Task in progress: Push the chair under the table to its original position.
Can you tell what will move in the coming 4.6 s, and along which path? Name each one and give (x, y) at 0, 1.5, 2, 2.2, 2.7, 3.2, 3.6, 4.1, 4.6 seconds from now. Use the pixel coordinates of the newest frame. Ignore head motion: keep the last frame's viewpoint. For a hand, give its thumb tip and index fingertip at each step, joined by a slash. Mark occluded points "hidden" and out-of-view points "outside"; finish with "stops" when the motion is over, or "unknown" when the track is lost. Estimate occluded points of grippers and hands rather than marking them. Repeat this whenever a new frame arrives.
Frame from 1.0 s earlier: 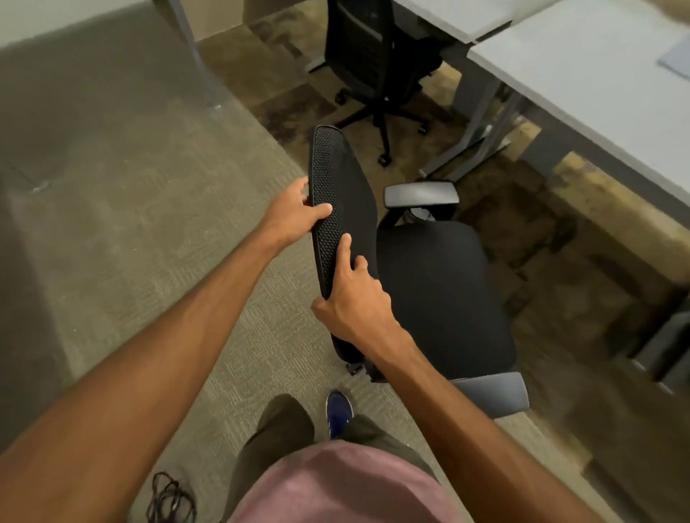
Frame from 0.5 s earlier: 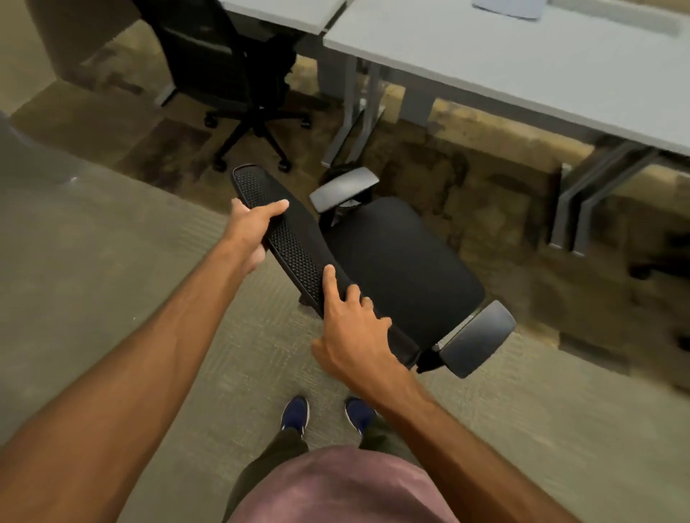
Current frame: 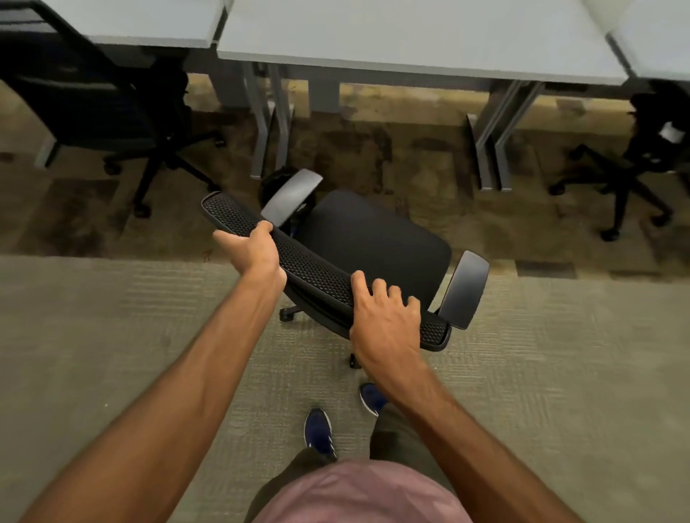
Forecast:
black mesh-back office chair: (345, 270) (491, 175) (507, 139) (507, 123) (500, 85) (497, 64) (493, 50) stops
left hand: (267, 227)/(242, 229) (464, 145)/(437, 170) (482, 106)/(460, 134) (482, 91)/(462, 120) (479, 55)/(462, 82) (472, 26)/(457, 52) (465, 15)/(452, 40) (457, 10)/(448, 30) (457, 11)/(445, 33)
right hand: (365, 312)/(361, 271) (558, 186)/(545, 168) (570, 143)/(554, 126) (565, 126)/(552, 112) (554, 92)/(541, 76) (537, 66)/(530, 50) (530, 51)/(524, 39) (522, 48)/(518, 34) (520, 48)/(518, 35)

